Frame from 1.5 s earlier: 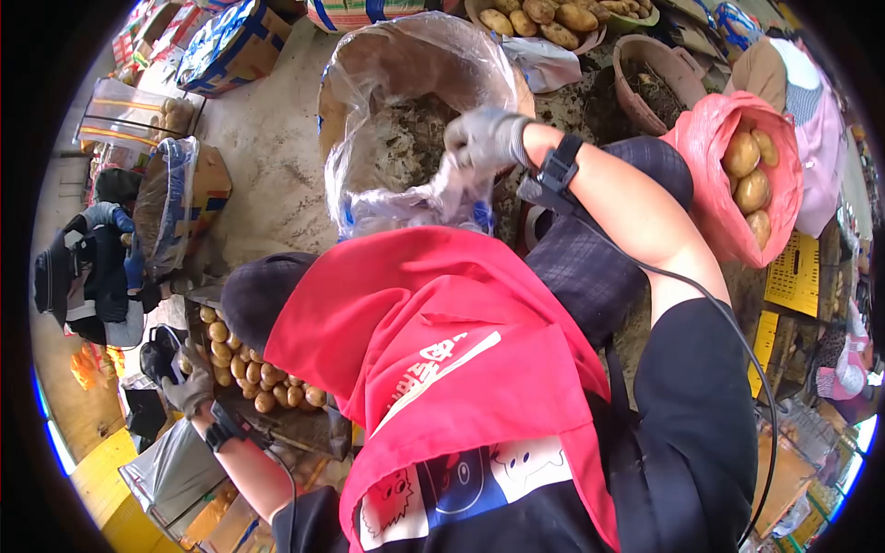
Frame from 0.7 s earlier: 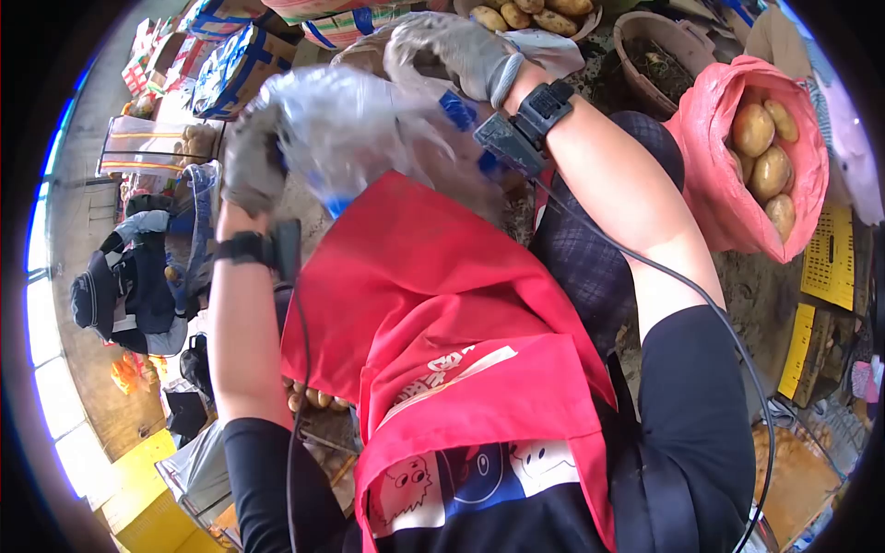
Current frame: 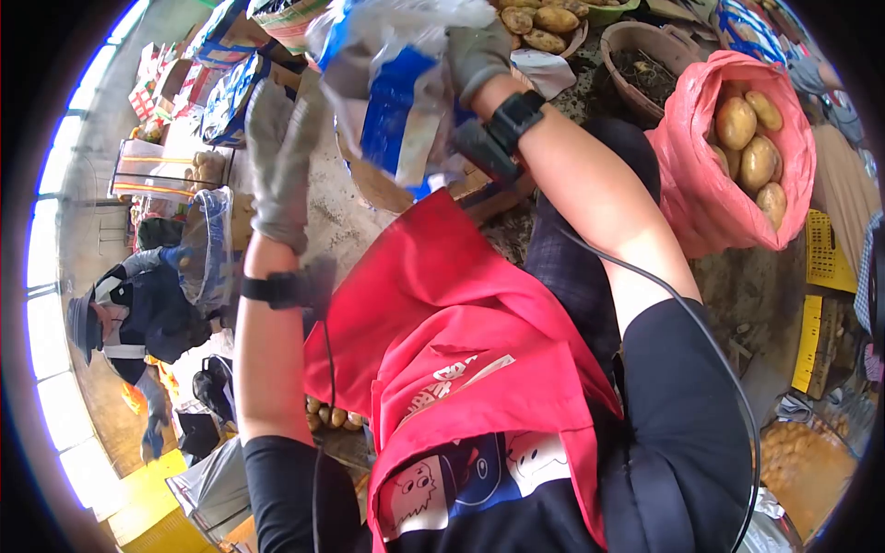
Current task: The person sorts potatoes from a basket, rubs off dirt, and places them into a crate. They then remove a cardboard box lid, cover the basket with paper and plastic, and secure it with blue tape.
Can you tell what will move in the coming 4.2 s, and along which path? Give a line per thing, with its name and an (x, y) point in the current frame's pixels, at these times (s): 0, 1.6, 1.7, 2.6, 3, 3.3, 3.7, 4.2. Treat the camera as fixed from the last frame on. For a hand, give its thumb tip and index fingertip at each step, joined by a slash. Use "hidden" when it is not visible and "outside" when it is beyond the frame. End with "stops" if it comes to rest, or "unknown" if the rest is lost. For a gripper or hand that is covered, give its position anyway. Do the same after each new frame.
clear plastic liner with blue tape: (394, 83) (318, 117) (318, 159) (359, 112) (407, 70) (399, 90) (416, 95) (341, 104)
left hand: (326, 111)/(279, 85) (356, 200)/(374, 184) (403, 207)/(406, 186) (351, 131)/(363, 111) (343, 153)/(319, 143) (430, 179)/(409, 125) (410, 168)/(404, 162) (288, 158)/(322, 136)
right hand: (436, 38)/(439, 18) (378, 137)/(361, 125) (373, 140)/(351, 139) (396, 163)/(373, 142) (399, 106)/(391, 85) (393, 121)/(391, 91) (377, 116)/(367, 112) (430, 61)/(416, 91)

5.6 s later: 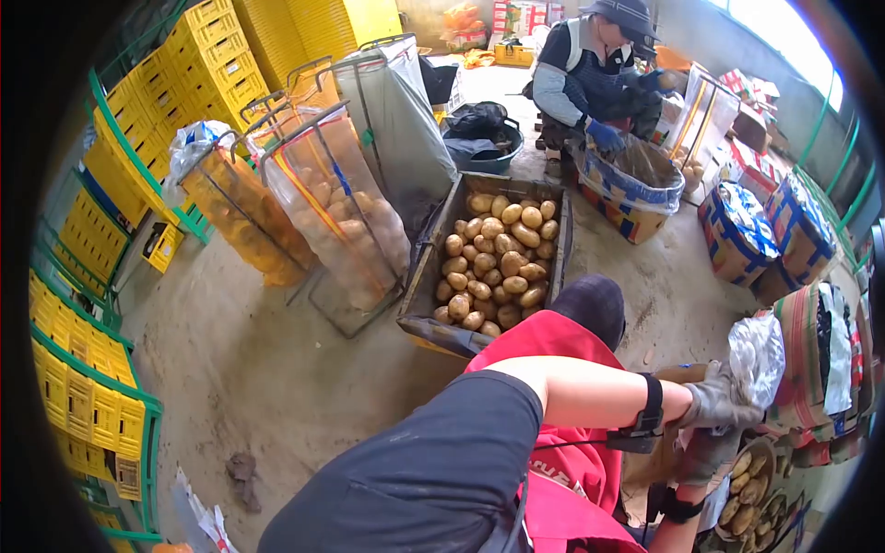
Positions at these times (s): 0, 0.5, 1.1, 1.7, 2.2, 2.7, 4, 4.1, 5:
clear plastic liner with blue tape: (756, 359) (424, 61) (178, 161) hidden hidden hidden hidden hidden hidden
empty cardboard banana box: (664, 422) (664, 422) (664, 422) (675, 441) (701, 401) (733, 326) (735, 362) stops
small knife: hidden hidden hidden hidden (661, 516) (659, 507) (757, 357) (755, 359) (736, 384)
left hand: (749, 421)/(754, 382) (403, 78)/(404, 67) (375, 88)/(363, 69) (624, 467)/(641, 457) (742, 380)/(741, 370) (744, 337)/(762, 329) (716, 360)/(722, 352) (719, 362)/(724, 354) (723, 358)/(725, 350)
right hand: (724, 415)/(736, 398) (741, 340)/(765, 315) (763, 386)/(770, 376) (743, 477)/(737, 476) (721, 500)/(723, 503) (648, 512)/(645, 515) (754, 367)/(760, 375) (752, 368)/(758, 378) (724, 390)/(718, 401)

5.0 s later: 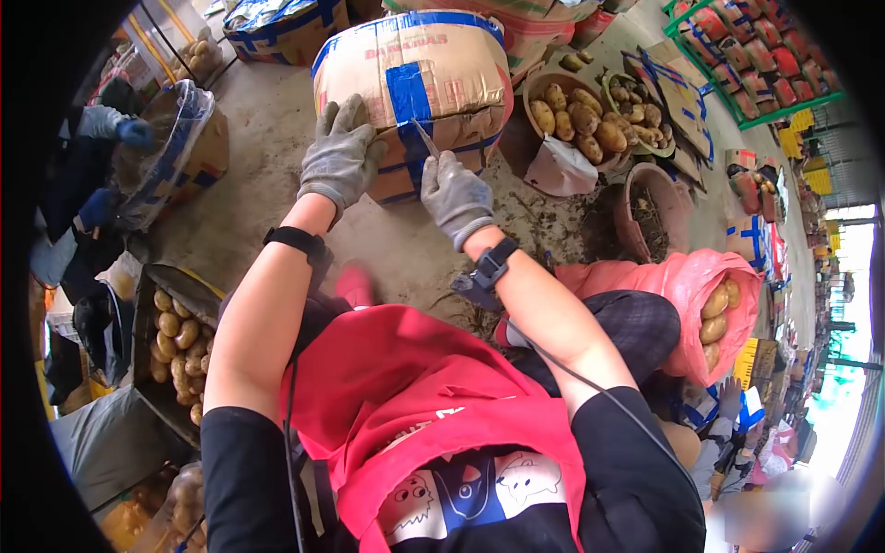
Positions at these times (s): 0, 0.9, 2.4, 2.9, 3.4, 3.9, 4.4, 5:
empty cardboard banana box: (412, 100) (428, 121) (452, 158) (455, 159) (452, 144) (450, 147) stops
small knife: (427, 141) hidden hidden hidden hidden (439, 212) stops
left hand: (378, 145)/(369, 133) (397, 141)/(385, 126) (412, 128)/(407, 119) (415, 129)/(406, 119) (410, 133)/(399, 124) (406, 137)/(394, 127) stops
right hand: (427, 159)/(440, 168) (433, 207)/(435, 214) (445, 218)/(445, 219) (460, 217)/(454, 212) (450, 230)/(451, 231) (440, 227)/(440, 226) (443, 230)/(447, 231) (443, 220)/(444, 221)

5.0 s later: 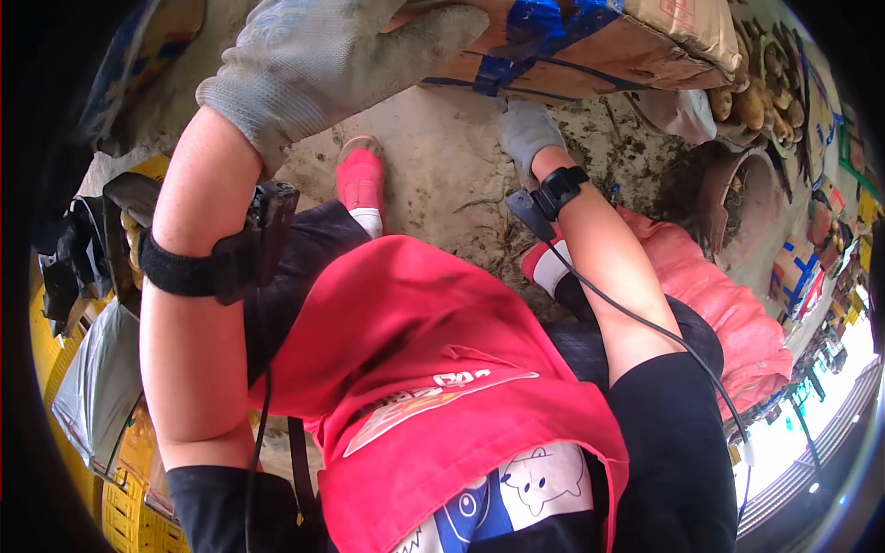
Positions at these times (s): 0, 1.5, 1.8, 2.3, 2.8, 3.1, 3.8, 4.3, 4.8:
empty cardboard banana box: (560, 44) (560, 48) (548, 44) (571, 55) (560, 36) (564, 47) (565, 48) (565, 49) outside
small knife: (503, 102) hidden hidden hidden hidden hidden (498, 114) (524, 146) (561, 199)
left hand: (463, 23)/outside (369, 67)/(420, 27) (350, 65)/(401, 31) (405, 107)/(454, 50) (395, 98)/(464, 50) (412, 102)/(457, 67) (425, 91)/(428, 65) (399, 89)/(461, 49) (337, 99)/outside
right hand: (502, 118)/(502, 116) (480, 101)/(486, 102) (505, 122)/(510, 127) (463, 115)/(466, 117) (475, 143)/(478, 143) (476, 123)/(481, 120) (488, 121)/(490, 122) (500, 119)/(503, 114) (476, 102)/(478, 80)

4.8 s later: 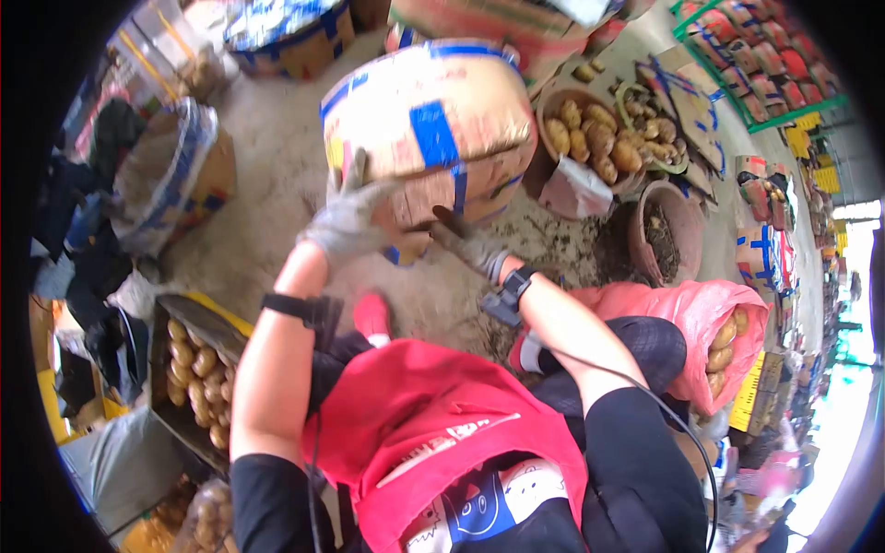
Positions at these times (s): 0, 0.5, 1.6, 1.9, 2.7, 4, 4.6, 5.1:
empty cardboard banana box: (429, 141) (429, 133) (427, 162) (412, 158) (395, 155) (422, 133) (496, 114) (482, 109)
small knife: (503, 262) (524, 266) stops
left hand: (373, 230)/(396, 180) (398, 246)/(366, 183) (342, 225)/(341, 209) (292, 240)/(290, 221) (265, 210)/(261, 197) (299, 222)/(314, 217) (337, 236)/(361, 213) (302, 279)/(314, 237)
right hand: (437, 233)/(436, 223) (452, 219)/(457, 224) (475, 325)/(479, 276) (509, 255)/(521, 230) (456, 215)/(453, 196) (564, 304)/(561, 291) (723, 366)/(738, 360) (730, 352)/(769, 328)

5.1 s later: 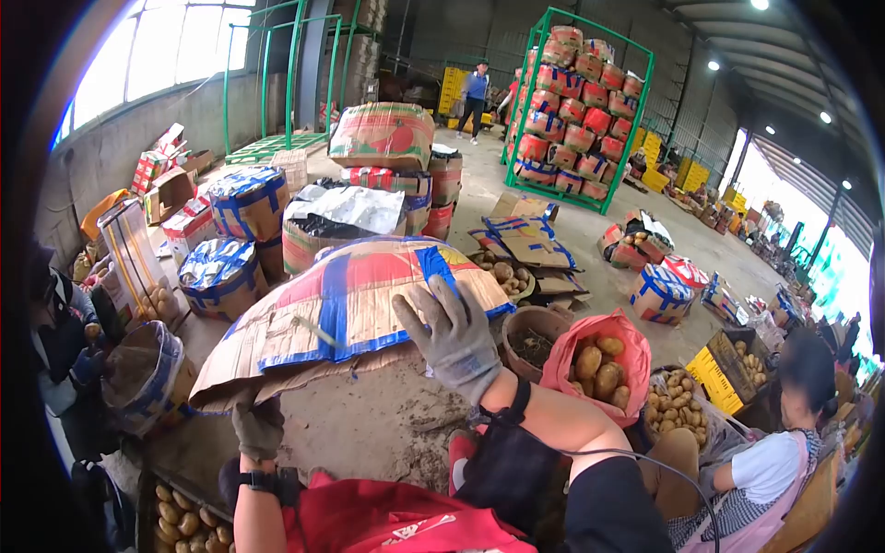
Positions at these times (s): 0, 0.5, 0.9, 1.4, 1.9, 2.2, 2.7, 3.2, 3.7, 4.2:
empty cardboard banana box: (346, 318) (308, 302) (456, 244) (473, 239) (473, 239) (473, 239) hidden hidden hidden hidden
paper-covered box with blue tape: (221, 278) (221, 278) (221, 278) (221, 278) (221, 278) (221, 278) (221, 278) (225, 284) (225, 287) (245, 312)
left hand: (249, 388)/(254, 372) (257, 312)/(274, 286) (294, 329)/(304, 320) (282, 350)/(287, 343) (236, 353)/(243, 347) (207, 365)/(198, 360) (244, 437)/(222, 424) (241, 434)/(219, 422) (241, 433)/(221, 424) (250, 440)/(234, 430)
right hand: (426, 331)/(407, 301) (451, 353)/(450, 338) (523, 285)/(524, 293) (467, 308)/(476, 304) (348, 300)/(356, 290) (280, 326)/(282, 307) (241, 291)/(249, 274) (236, 271)/(244, 261) (234, 289)/(241, 281) (255, 337)/(259, 334)

